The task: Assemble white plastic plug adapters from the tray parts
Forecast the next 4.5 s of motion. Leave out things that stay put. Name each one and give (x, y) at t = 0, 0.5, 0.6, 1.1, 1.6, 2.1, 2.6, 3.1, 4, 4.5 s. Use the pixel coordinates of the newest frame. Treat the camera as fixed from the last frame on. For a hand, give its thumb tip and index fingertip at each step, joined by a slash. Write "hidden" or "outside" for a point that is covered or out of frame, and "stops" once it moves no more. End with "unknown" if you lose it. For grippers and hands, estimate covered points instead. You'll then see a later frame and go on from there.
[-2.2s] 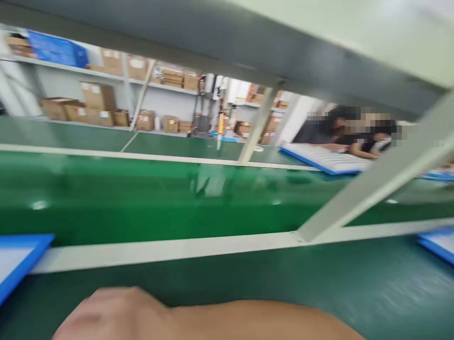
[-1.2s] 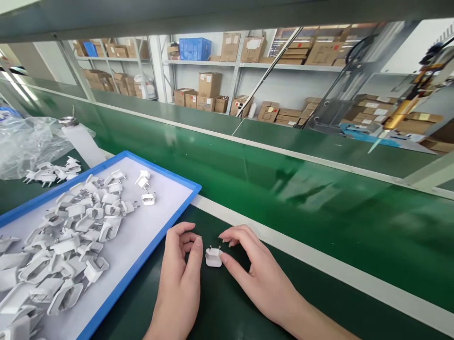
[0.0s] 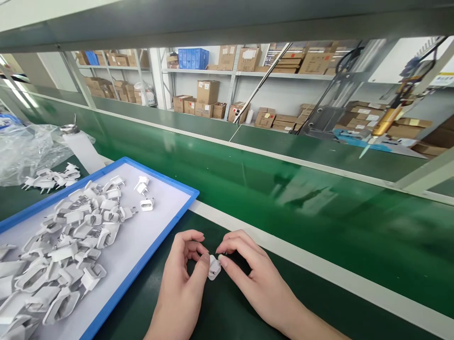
white two-pin plug adapter: (214, 267) (214, 268) (214, 268) (210, 269) (216, 270) (215, 271) (216, 265) (216, 269) (222, 271) (217, 274)
left hand: (207, 247)/(200, 238) (207, 246)/(201, 239) (206, 246)/(200, 238) (221, 254)/(213, 243) (219, 272)/(228, 249) (213, 276)/(232, 241) (213, 273)/(229, 242) (210, 279)/(228, 251) (217, 274)/(224, 267) (213, 271)/(218, 269)
right hand: (224, 254)/(218, 258) (224, 256)/(220, 258) (224, 256)/(219, 258) (223, 254)/(219, 258) (221, 249)/(223, 262) (217, 261)/(218, 269) (216, 253)/(217, 259) (218, 258)/(226, 272) (236, 264)/(227, 262) (230, 262)/(222, 262)

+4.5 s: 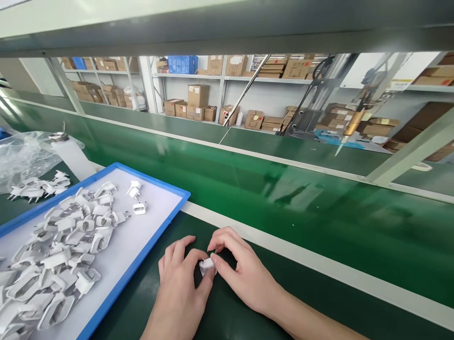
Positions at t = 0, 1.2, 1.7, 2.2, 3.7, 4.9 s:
white two-pin plug adapter: (207, 266) (204, 258) (204, 265) (203, 265) (205, 257) (214, 260)
left hand: (204, 264)/(210, 263) (199, 261)/(205, 255) (211, 273)/(203, 255) (195, 270)/(204, 260) (200, 259)/(206, 255) unknown
right hand: (218, 254)/(212, 254) (213, 242)/(208, 243) (213, 244)/(207, 244) (218, 267)/(200, 261) (216, 242)/(210, 239) (215, 264)/(215, 262)

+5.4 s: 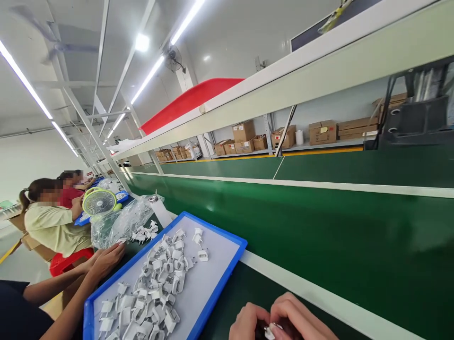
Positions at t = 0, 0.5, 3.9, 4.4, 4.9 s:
white two-pin plug adapter: outside (265, 337) (271, 318) (272, 316) (271, 324)

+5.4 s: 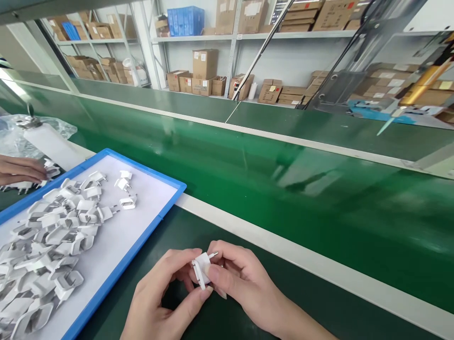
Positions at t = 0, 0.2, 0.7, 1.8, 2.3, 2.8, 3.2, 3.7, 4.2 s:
white two-pin plug adapter: (202, 269) (202, 271) (203, 275) (207, 260) (207, 261) (203, 262) (201, 262) (198, 259) (202, 263)
left hand: (204, 282)/(202, 255) (204, 283)/(203, 260) (206, 281)/(207, 274) (208, 273)/(206, 268) (205, 265)/(198, 262) (201, 265)/(199, 283) (196, 263)/(195, 280) (197, 264)/(195, 280) (193, 261)/(197, 275)
right hand: (206, 265)/(214, 280) (213, 261)/(216, 287) (216, 272)/(206, 253) (205, 251)/(195, 250) (205, 255)/(202, 254) (204, 262)/(203, 252) (218, 244)/(208, 244) (213, 246)/(212, 258) (216, 249)/(216, 268)

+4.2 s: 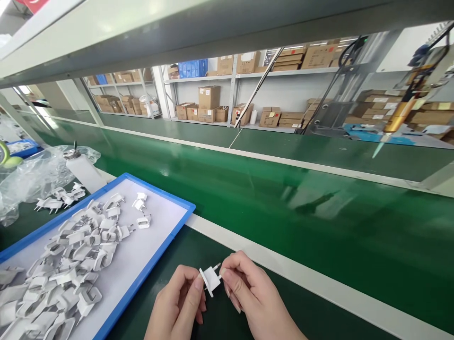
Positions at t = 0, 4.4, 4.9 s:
white two-pin plug adapter: (211, 279) (213, 288) (211, 291)

